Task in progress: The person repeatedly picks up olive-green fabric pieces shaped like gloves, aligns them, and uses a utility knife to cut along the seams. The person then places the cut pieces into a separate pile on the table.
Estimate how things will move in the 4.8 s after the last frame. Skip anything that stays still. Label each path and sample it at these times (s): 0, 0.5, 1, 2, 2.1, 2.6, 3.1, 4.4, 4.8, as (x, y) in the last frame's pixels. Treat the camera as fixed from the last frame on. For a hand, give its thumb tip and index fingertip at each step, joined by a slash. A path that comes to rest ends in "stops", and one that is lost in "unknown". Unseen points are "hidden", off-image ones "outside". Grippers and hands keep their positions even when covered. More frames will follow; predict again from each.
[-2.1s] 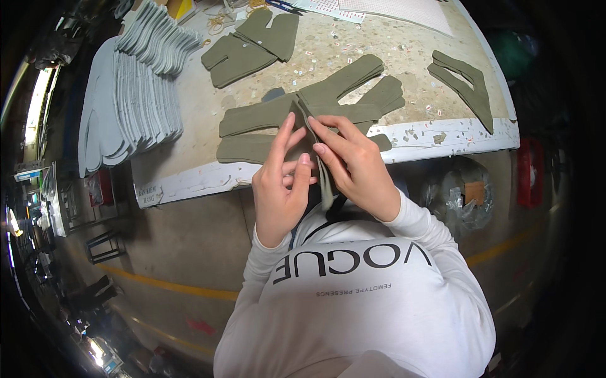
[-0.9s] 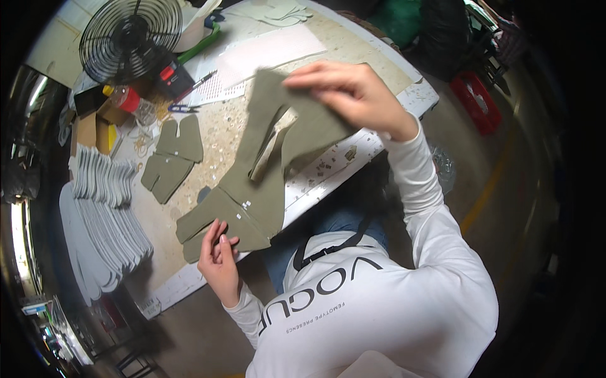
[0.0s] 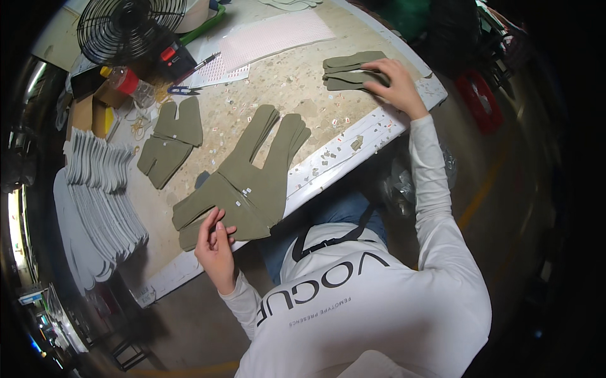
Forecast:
blue thread snips: (184, 91) (184, 91) (184, 91) (184, 91) (180, 88) (191, 84) (301, 119) (268, 167) (288, 159)
large olive glove piece: (260, 170) (260, 170) (263, 176) (226, 206) (229, 206) (237, 186) (241, 186) stops
left hand: (218, 223)/(214, 209) (218, 226)/(216, 214) (240, 220)/(240, 209) (212, 221)/(199, 202) (219, 224)/(211, 208) (249, 200)/(240, 190) (238, 186)/(234, 180) (235, 186)/(233, 185) (238, 198)/(225, 192)
right hand: (370, 82)/(368, 67) (344, 88)/(340, 77) (289, 204)/(279, 199) (196, 95)/(195, 88) (186, 93)/(188, 85) (194, 81)/(198, 71) (287, 113)/(285, 111) (274, 171)/(257, 157) (276, 173)/(272, 154)

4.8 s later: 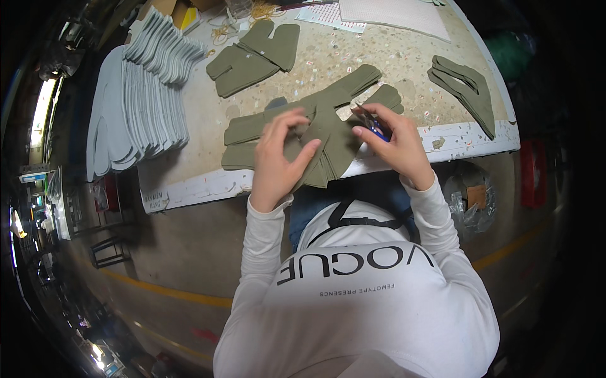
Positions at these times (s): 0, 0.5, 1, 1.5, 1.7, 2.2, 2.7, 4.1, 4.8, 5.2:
blue thread snips: (373, 124) (400, 66) (410, 76) stops
large olive glove piece: (317, 125) (298, 136) (314, 129) (335, 122) (333, 124) (337, 122) (336, 124) (340, 134) stops
large olive glove piece: (244, 140) (244, 140) (244, 140) (244, 140) (244, 140) (280, 140) (284, 138) (289, 146) stops
small olive glove piece: (240, 69) (240, 69) (240, 69) (240, 69) (240, 69) (240, 69) (240, 69) (239, 67) (236, 65) (228, 95)
small olive glove piece: (273, 44) (273, 44) (273, 44) (273, 44) (273, 44) (273, 44) (273, 44) (273, 44) (272, 44) (327, 56)
left hand: (308, 138)/(297, 126) (287, 147)/(275, 142) (308, 157)/(292, 115) (310, 155)/(305, 132) (312, 185)/(310, 176) (322, 189)/(317, 177) (318, 187)/(316, 174) (228, 88)/(214, 85) (229, 74)/(229, 68) (206, 98)/(209, 87)
right hand: (357, 131)/(359, 112) (390, 88)/(390, 75) (374, 103)/(327, 93) (408, 105)/(407, 78) (388, 144)/(382, 128) (344, 174)/(336, 163) (354, 172)/(346, 163) (299, 40)/(300, 32) (283, 35)/(277, 17) (326, 33)/(311, 27)

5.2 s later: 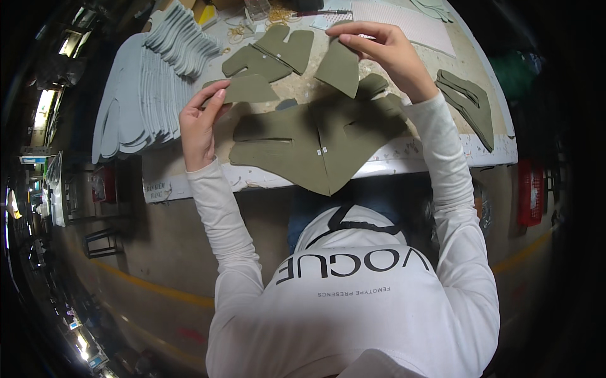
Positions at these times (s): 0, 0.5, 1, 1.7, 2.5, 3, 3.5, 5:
large olive glove piece: (346, 137) (346, 137) (346, 137) (370, 112) (273, 153) (268, 158) (286, 157) (276, 159)
large olive glove piece: (295, 148) (295, 148) (295, 148) (295, 148) (295, 148) (306, 141) (338, 145) (322, 149)
small olive glove piece: (242, 91) (302, 148) (300, 150) (299, 148) (303, 137) (306, 131) (354, 142) (334, 145)
small olive glove piece: (341, 61) (349, 134) (342, 145) (342, 142) (248, 159) (247, 162) (266, 160) (261, 164)
left hand: (221, 92)/(224, 82) (292, 170)/(289, 153) (291, 178)/(288, 159) (276, 158)/(276, 146) (224, 173)/(227, 145) (230, 171)/(227, 147) (247, 172)/(245, 144) (245, 174)/(243, 146)
right hand: (341, 40)/(327, 34) (360, 155)/(359, 133) (359, 177)/(357, 150) (349, 186)/(340, 162) (361, 137)/(355, 128) (305, 130)/(301, 111) (367, 148)/(357, 108) (356, 152)/(340, 125)

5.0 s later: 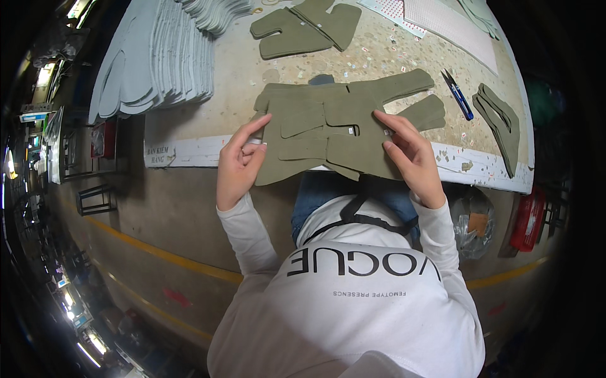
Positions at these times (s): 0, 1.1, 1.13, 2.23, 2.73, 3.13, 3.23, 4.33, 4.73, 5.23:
large olive glove piece: (298, 137) (312, 138) (314, 138) (452, 87) (497, 124) (493, 122) (494, 123) hidden hidden hidden
large olive glove piece: (350, 135) (341, 137) (339, 136) (467, 93) (499, 125) (494, 123) (495, 123) (504, 126) stops
small olive glove piece: (369, 135) (335, 131) (333, 130) (494, 106) (507, 134) hidden hidden hidden hidden hidden
small olive glove piece: (282, 140) (308, 133) (311, 133) (474, 97) (504, 132) hidden hidden hidden hidden hidden
large olive glove piece: (379, 97) (379, 97) (379, 97) (379, 97) (379, 97) (379, 97) (379, 97) (379, 97) (382, 115) (383, 119)
left hand: (262, 148)/(265, 117) (308, 147)/(312, 111) (312, 146)/(315, 111) outside outside outside outside (297, 168)/(301, 159) (336, 173)/(341, 158) (336, 127)/(340, 109)
right hand: (388, 147)/(377, 114) (366, 142)/(351, 109) (357, 146)/(341, 113) (491, 112)/(485, 76) (511, 143)/(512, 131) (503, 137)/(508, 147) (503, 139)/(507, 151) (501, 145)/(506, 142) (387, 171)/(382, 147) (376, 165)/(374, 152)

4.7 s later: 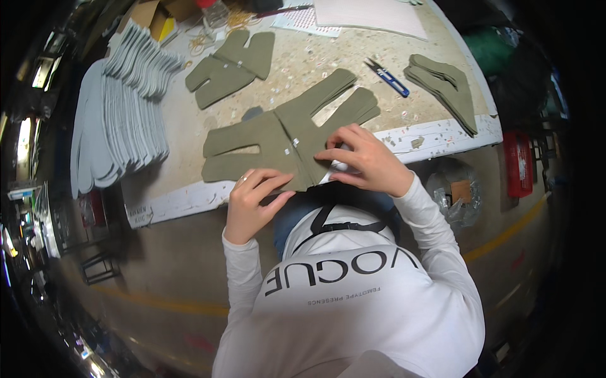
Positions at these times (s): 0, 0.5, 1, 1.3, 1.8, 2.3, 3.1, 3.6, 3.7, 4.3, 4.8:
large olive glove piece: (311, 128) (314, 130) (307, 133) (324, 126) (330, 126) (318, 123) (318, 123) (318, 123) (318, 123) (322, 125) (274, 129)
large olive glove piece: (263, 149) (263, 149) (263, 149) (263, 149) (263, 149) (262, 148) (263, 173) (277, 148) stops
left hand: (289, 193)/(288, 178) (274, 152)/(275, 134) (277, 140)/(274, 118) (313, 155)/(295, 106) (324, 163)/(304, 119) (297, 199)/(296, 181) (237, 183)/(270, 162) (203, 151)/(212, 126) (192, 162)/(189, 139) (259, 156)/(268, 141) (264, 140)/(251, 104)
right hand: (336, 176)/(323, 156) (325, 174)/(320, 163) (313, 161)/(317, 152) (329, 158)/(305, 152) (394, 86)/(354, 72) (383, 126)/(375, 112) (288, 188)/(271, 152) (313, 176)/(301, 148) (326, 170)/(318, 152) (341, 169)/(336, 159) (344, 155)/(338, 130)

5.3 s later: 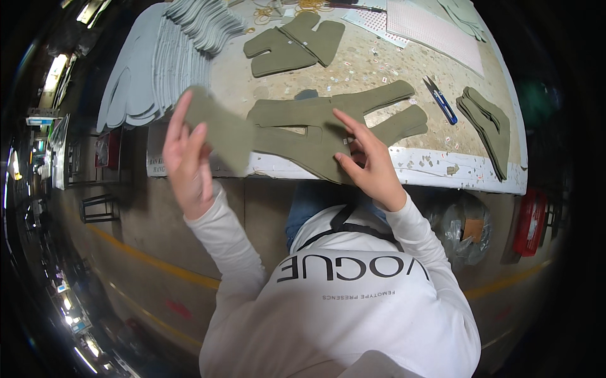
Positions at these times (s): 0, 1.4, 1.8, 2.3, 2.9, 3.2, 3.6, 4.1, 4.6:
blue thread snips: (441, 101) (441, 101) (441, 101) (443, 100) (368, 127) (368, 128) (374, 126) (447, 121) (447, 121)
large olive glove piece: (220, 132) (297, 140) (300, 143) (300, 143) (309, 110) (317, 108) (320, 106) (301, 122) (305, 118)
large olive glove piece: (314, 135) (349, 131) (351, 142) (351, 142) (351, 142) (351, 142) (351, 142) (351, 142) (344, 140)
left hand: (205, 123)/(189, 92) (308, 181)/(302, 161) (282, 155)/(287, 154) (343, 127)/(328, 120) (333, 122)/(330, 112) (336, 123)/(329, 111) (334, 118)/(328, 112) (339, 111)/(326, 118) (332, 104)/(326, 105)
right hand: (341, 160)/(336, 116) (355, 174)/(351, 157) (389, 154)/(384, 145) (442, 105)/(445, 98) (365, 128)/(372, 132) (363, 129)/(371, 133) (379, 128)/(384, 132) (420, 129)/(423, 117) (354, 175)/(350, 169)

